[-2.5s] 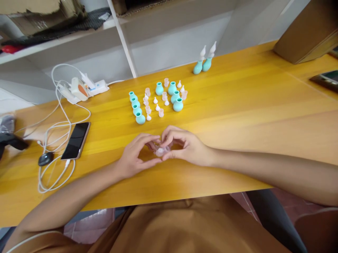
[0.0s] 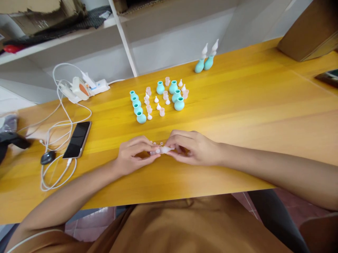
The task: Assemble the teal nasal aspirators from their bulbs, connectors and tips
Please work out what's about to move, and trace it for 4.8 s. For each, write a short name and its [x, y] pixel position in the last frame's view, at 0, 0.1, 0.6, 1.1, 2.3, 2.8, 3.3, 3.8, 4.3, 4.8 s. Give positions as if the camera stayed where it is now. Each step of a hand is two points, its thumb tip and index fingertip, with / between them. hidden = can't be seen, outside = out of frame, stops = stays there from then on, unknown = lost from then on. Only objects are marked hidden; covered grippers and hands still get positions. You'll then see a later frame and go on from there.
teal bulb: [179, 104] [179, 104] [179, 104] [179, 104] [178, 102] [173, 115] [147, 140] [145, 137] [147, 145] [151, 151]
clear pinkish connector: [156, 150] [156, 151] [158, 154] [157, 152] [168, 106] [167, 104] [160, 124] [159, 136] [160, 144] [162, 150]
white pointed tip: [165, 150] [166, 151] [166, 153] [165, 151] [175, 107] [176, 107] [169, 127] [168, 137] [170, 144] [170, 150]
left hand: [159, 156]/[161, 152] [159, 157]/[162, 152] [160, 159]/[163, 155] [159, 156]/[161, 154] [147, 142]/[152, 140] [152, 144]/[153, 139] [149, 145]/[149, 134] [145, 142]/[149, 131] [157, 149]/[155, 142] [158, 155]/[160, 145]
right hand: [171, 154]/[166, 150] [171, 154]/[167, 151] [171, 157]/[167, 154] [169, 156]/[169, 156] [177, 110]/[179, 111] [180, 108]/[182, 118] [175, 127]/[174, 140] [171, 141]/[174, 139] [167, 152]/[172, 146] [167, 157]/[173, 148]

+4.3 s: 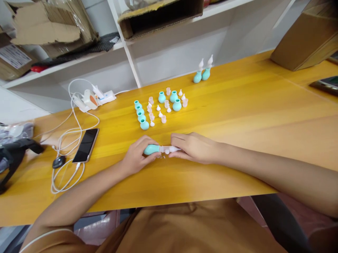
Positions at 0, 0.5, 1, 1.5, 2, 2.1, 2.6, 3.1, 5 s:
teal bulb: [151, 149] [154, 155] [154, 158] [155, 162] [156, 162] [156, 162] [156, 162] [163, 148] [213, 73]
clear pinkish connector: [163, 149] [165, 154] [164, 157] [165, 160] [165, 160] [165, 160] [166, 160] [174, 139] [216, 65]
white pointed tip: [173, 149] [172, 154] [172, 157] [172, 160] [172, 160] [172, 160] [173, 160] [180, 133] [219, 58]
left hand: [160, 153]/[159, 146] [161, 159]/[163, 150] [163, 163]/[163, 153] [165, 167]/[162, 156] [165, 166]/[162, 155] [165, 166]/[162, 155] [166, 166]/[164, 156] [161, 161]/[158, 143] [154, 146]/[158, 148]
right hand: [170, 156]/[175, 150] [169, 161]/[175, 153] [170, 165]/[174, 159] [169, 168]/[174, 164] [169, 168]/[173, 165] [169, 168]/[173, 165] [168, 168]/[172, 166] [179, 124]/[181, 141] [222, 39]/[206, 43]

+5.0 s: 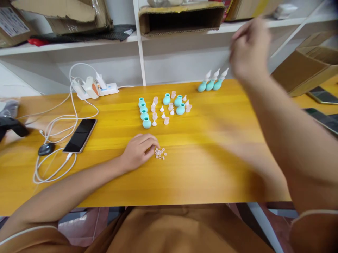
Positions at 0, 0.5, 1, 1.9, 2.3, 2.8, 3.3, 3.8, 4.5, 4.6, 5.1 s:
white pointed tip: [187, 103] [187, 103] [187, 103] [189, 104] [191, 107] [173, 134] [171, 135] [171, 134] [166, 140] [163, 142] [162, 143]
left hand: [154, 145]/[158, 148] [149, 148]/[157, 151] [152, 147]/[157, 151] [153, 149]/[160, 149] [158, 154]/[167, 151] [162, 149]/[164, 149] [161, 148]/[163, 146] [160, 148]/[162, 146] [157, 144]/[156, 142] [157, 145]/[156, 142] [159, 148]/[157, 144]
right hand: [234, 55]/[219, 55] [197, 112]/[191, 109] [194, 109]/[188, 100] [194, 107]/[188, 102] [196, 107]/[187, 104] [174, 138]/[170, 140] [173, 137]/[172, 136] [174, 136]/[173, 134] [167, 138]/[168, 138] [165, 141]/[165, 140] [164, 143]/[164, 142]

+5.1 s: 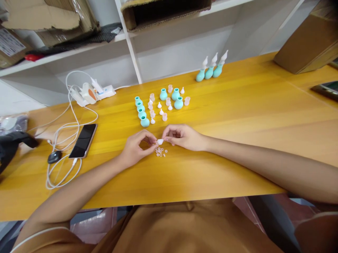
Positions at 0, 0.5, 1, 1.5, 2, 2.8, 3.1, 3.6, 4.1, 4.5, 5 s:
white pointed tip: [160, 141] [160, 144] [161, 145] [161, 145] [162, 137] [165, 136] [165, 136] [165, 136] hidden hidden hidden
clear pinkish connector: [165, 117] [165, 117] [165, 117] [165, 117] [165, 117] [165, 117] [165, 118] [170, 118] [166, 133] [164, 143] [164, 143]
left hand: [158, 146]/[156, 142] [159, 148]/[156, 144] [159, 148]/[155, 144] [159, 147]/[156, 144] [152, 137]/[154, 139] [150, 143]/[156, 142] [151, 146]/[157, 144] [153, 145]/[154, 146] [157, 145]/[156, 144] [158, 148]/[158, 147] [159, 151]/[159, 148]
right hand: [163, 140]/[163, 140] [163, 143]/[164, 142] [163, 143]/[163, 142] [163, 143]/[164, 142] [166, 136]/[165, 135] [177, 124]/[160, 118] [175, 125]/[160, 119] [171, 121]/[166, 117] [163, 140]/[163, 132] [162, 151]/[162, 144] [162, 153]/[161, 145]

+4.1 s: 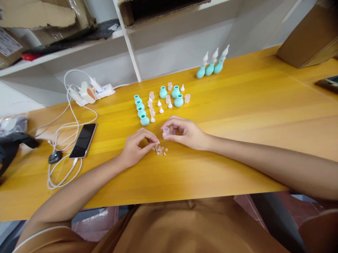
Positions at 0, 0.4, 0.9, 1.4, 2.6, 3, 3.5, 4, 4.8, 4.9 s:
clear pinkish connector: [166, 131] [164, 142] [164, 142] [164, 142] [164, 145] [165, 145] [166, 144] [162, 145] [156, 136] [156, 136]
small clear ring: [159, 143] [160, 145] [161, 146] [161, 147] [162, 150] [162, 149] hidden hidden hidden hidden
left hand: [157, 144]/[156, 143] [158, 147]/[158, 145] [159, 149]/[160, 147] [160, 151]/[159, 147] [160, 153]/[162, 150] [161, 153]/[161, 148] [163, 157]/[161, 147] [159, 149]/[159, 144] [154, 141]/[153, 139] [154, 141]/[153, 139]
right hand: [163, 139]/[163, 130] [162, 150]/[162, 142] [162, 151]/[161, 144] [162, 152]/[162, 145] [162, 156]/[162, 148] [164, 157]/[163, 147] [163, 156]/[164, 145] [163, 152]/[164, 143] [169, 137]/[168, 134] [167, 135]/[168, 132]

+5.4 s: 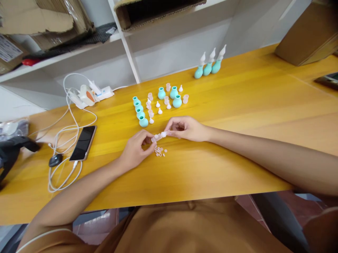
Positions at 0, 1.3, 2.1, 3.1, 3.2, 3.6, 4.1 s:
white pointed tip: [164, 134] [164, 139] [164, 137] [163, 142] [163, 142] [163, 142] [163, 138]
clear pinkish connector: [156, 138] [157, 142] [158, 140] [156, 144] [156, 144] [156, 145] [155, 141]
right hand: [166, 135]/[167, 133] [168, 141]/[170, 140] [168, 138]/[170, 136] [167, 144]/[171, 143] [167, 144]/[171, 144] [166, 145]/[171, 144] [166, 141]/[170, 139]

